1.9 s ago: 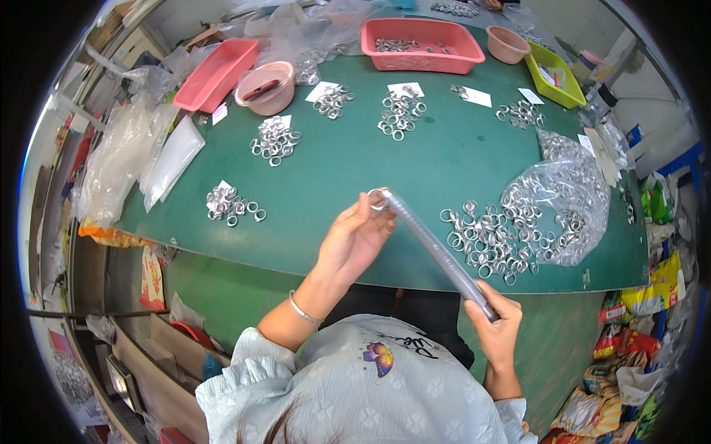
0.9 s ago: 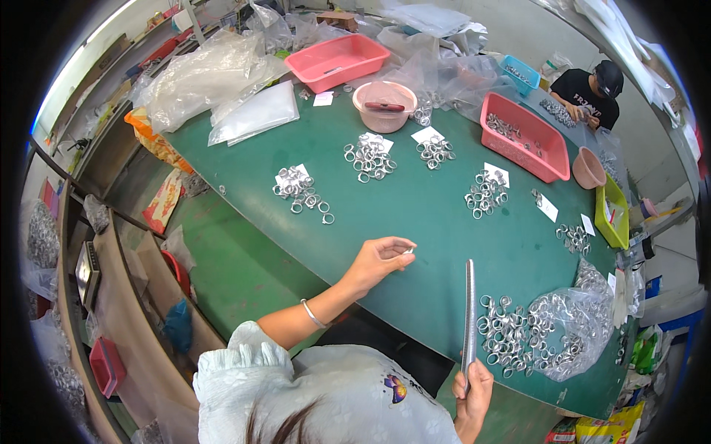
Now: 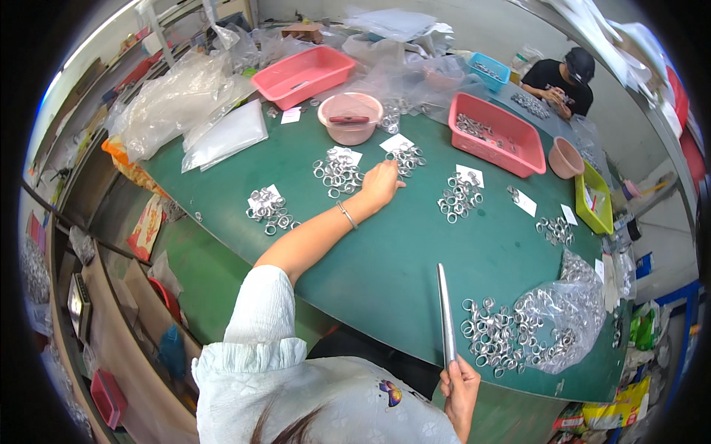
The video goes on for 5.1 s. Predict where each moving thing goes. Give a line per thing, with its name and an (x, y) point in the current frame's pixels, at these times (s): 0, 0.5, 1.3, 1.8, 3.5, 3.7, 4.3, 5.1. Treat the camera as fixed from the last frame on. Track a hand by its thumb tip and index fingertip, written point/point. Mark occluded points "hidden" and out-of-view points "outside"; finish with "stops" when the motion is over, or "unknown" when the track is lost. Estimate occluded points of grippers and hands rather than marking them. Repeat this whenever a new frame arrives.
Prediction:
metal ring sizing stick: (447, 322) (532, 344) (490, 346) (475, 352) (443, 359) stops
silver ring: hidden hidden (486, 297) (475, 320) (462, 365) (459, 365) (455, 365) (454, 359)
left hand: (401, 185)/(392, 169) (482, 311)/(493, 297) (482, 289)/(484, 285) (470, 329)/(480, 296) (459, 380)/(467, 360) (457, 380)/(466, 359) (451, 382)/(462, 360) (449, 370)/(464, 354)
right hand: (452, 360)/(449, 349) (513, 385)/(516, 374) (485, 389)/(492, 376) (473, 395)/(489, 381) (460, 403)/(481, 389) (459, 402)/(481, 388) (457, 402)/(478, 387) (455, 398)/(475, 383)

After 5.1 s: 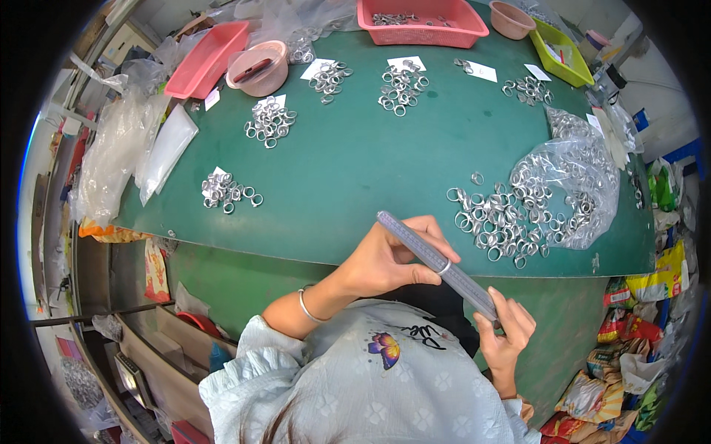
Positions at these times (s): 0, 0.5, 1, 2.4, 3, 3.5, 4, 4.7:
metal ring sizing stick: (442, 266) (468, 246) (464, 234) (496, 247) (470, 262) (464, 264) (490, 262) (507, 235)
silver ring: (444, 268) (388, 188) (378, 183) hidden hidden hidden hidden hidden
silver ring: (477, 178) (477, 178) (477, 178) (467, 179) (472, 256) (472, 262) (378, 159) hidden
left hand: (442, 283)/(455, 257) (371, 181)/(394, 179) (387, 191)/(381, 179) (461, 177)/(468, 174) (470, 270)/(480, 249) (467, 276)/(478, 254) (388, 173)/(401, 157) (410, 158)/(413, 151)
right hand: (474, 311)/(489, 288) (483, 297)/(492, 276) (478, 283)/(481, 265) (506, 297)/(514, 279) (492, 311)/(510, 288) (489, 314)/(508, 289) (506, 309)/(520, 288) (512, 294)/(513, 276)

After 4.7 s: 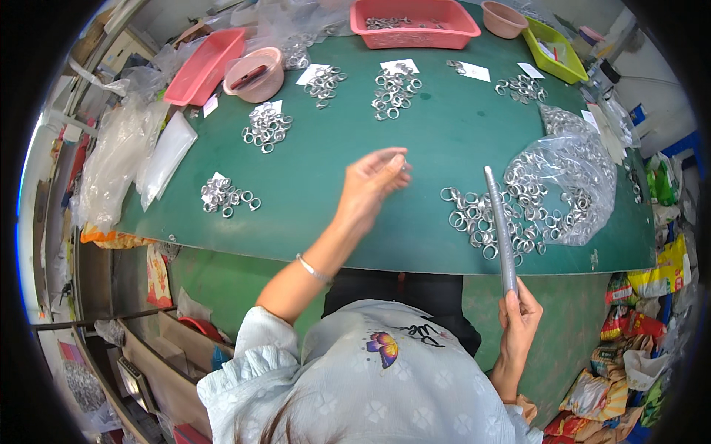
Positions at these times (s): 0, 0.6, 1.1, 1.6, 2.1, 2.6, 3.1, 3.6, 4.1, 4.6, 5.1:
metal ring sizing stick: (502, 233) (523, 226) (520, 228) (484, 248) (480, 259) (478, 270) (450, 262) (443, 262) (443, 263) (478, 254) (462, 225)
silver ring: hidden (454, 195) (453, 198) (452, 194) (438, 200) (435, 217) (465, 270) (460, 271) (462, 271) (364, 205) (297, 204)
left hand: (402, 159)/(406, 152) (453, 195)/(453, 179) (450, 195)/(452, 191) (448, 188)/(451, 187) (435, 205)/(448, 192) (432, 228)/(442, 206) (460, 287)/(472, 262) (455, 286)/(468, 262) (456, 289)/(470, 267) (361, 206)/(380, 195) (309, 206)/(304, 195)
right hand: (509, 292)/(510, 274) (521, 283)/(523, 268) (517, 282)/(519, 267) (496, 296)/(503, 279) (497, 305)/(510, 285) (497, 312)/(511, 290) (481, 310)/(498, 285) (477, 312)/(493, 288) (480, 311)/(495, 287) (493, 299)/(501, 278) (480, 279)/(481, 264)

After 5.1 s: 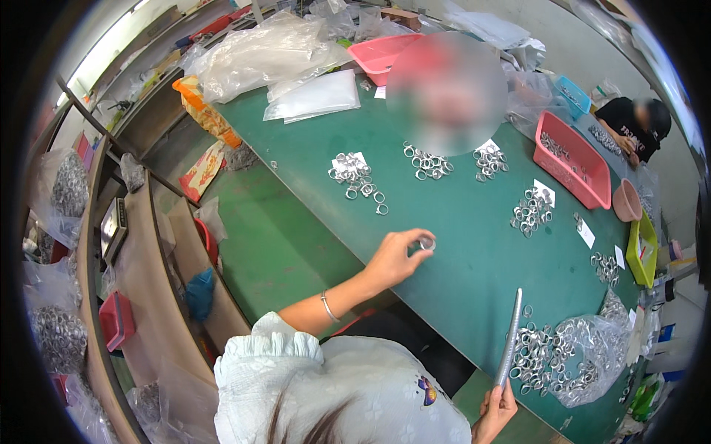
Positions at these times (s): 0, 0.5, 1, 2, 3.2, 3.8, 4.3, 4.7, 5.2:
metal ring sizing stick: (511, 342) (509, 338) (543, 368) (502, 373) (486, 350) (479, 348) (483, 349) (505, 357) (566, 378)
silver ring: (427, 243) (366, 202) stops
silver ring: hidden hidden hidden (528, 326) (514, 380) (515, 381) (510, 380) (507, 282) (523, 395)
left hand: (429, 250)/(430, 238) (367, 212)/(370, 193) (522, 318)/(521, 300) (516, 336)/(534, 316) (496, 387)/(515, 377) (501, 386)/(517, 379) (496, 384)/(515, 369) (502, 290)/(509, 272) (507, 398)/(549, 380)
right hand: (497, 386)/(501, 377) (497, 382)/(502, 371) (517, 404)/(525, 397) (489, 409)/(505, 398) (484, 401)/(512, 390) (481, 400)/(507, 391) (483, 399)/(510, 389) (490, 397)/(507, 389) (516, 399)/(512, 397)

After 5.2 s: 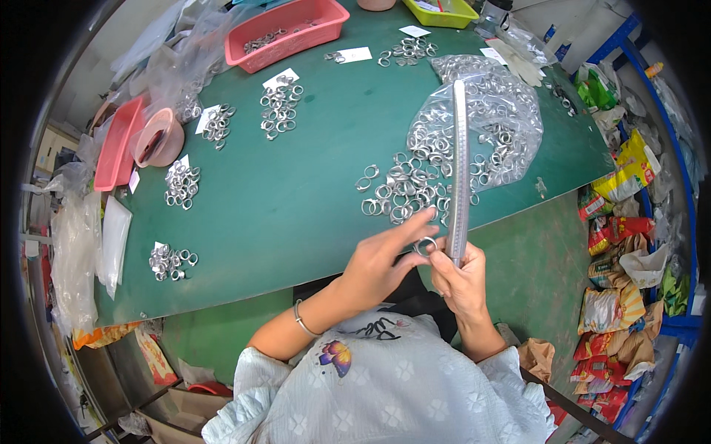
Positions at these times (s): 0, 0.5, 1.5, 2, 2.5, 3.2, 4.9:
metal ring sizing stick: (461, 175) (575, 128) (572, 159) (450, 200) (403, 223) (386, 243) (361, 261)
silver ring: (425, 246) (555, 155) (558, 145) stops
silver ring: hidden hidden hidden (381, 148) (331, 185) (349, 230) (352, 266)
left hand: (424, 259)/(430, 207) (372, 210)/(367, 180) (450, 143)/(455, 137) (371, 151)/(381, 139) (322, 189)/(334, 172) (336, 235)/(352, 213) (354, 284)/(362, 256)
right hand: (433, 251)/(432, 250) (556, 155)/(556, 166) (554, 196)/(552, 195) (463, 257)/(467, 247) (439, 265)/(440, 251) (434, 283)/(445, 258) (415, 294)/(426, 267)

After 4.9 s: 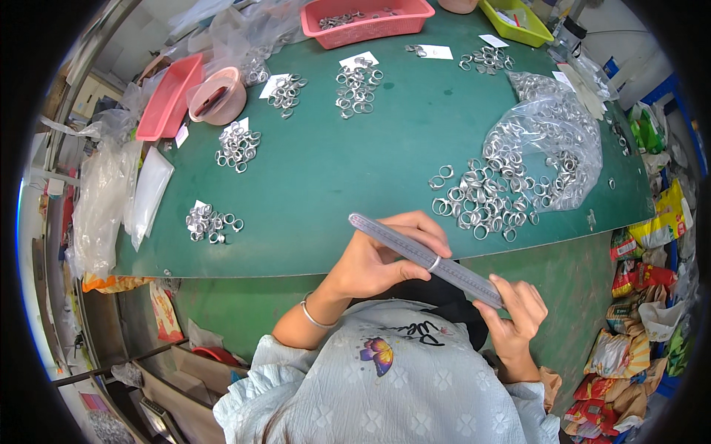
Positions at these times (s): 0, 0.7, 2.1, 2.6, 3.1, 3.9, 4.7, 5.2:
metal ring sizing stick: (429, 260) (431, 253) (431, 261) (428, 261) (429, 249) (442, 228) (444, 221) (416, 217)
silver ring: (434, 263) (406, 236) (431, 265) (429, 262) (429, 251) (431, 228) (343, 195) (279, 227)
left hand: (436, 282)/(444, 255) (404, 253)/(414, 228) (430, 285)/(440, 260) (429, 280)/(440, 257) (427, 264)/(439, 244) (431, 238)/(437, 218) (334, 192)/(344, 176) (288, 230)/(279, 217)
right hand: (474, 302)/(493, 276) (476, 300)/(495, 273) (472, 304)/(490, 277) (470, 303)/(487, 276) (471, 296)/(488, 269) (474, 272)/(483, 249) (474, 261)/(480, 246) (445, 254)/(452, 243)

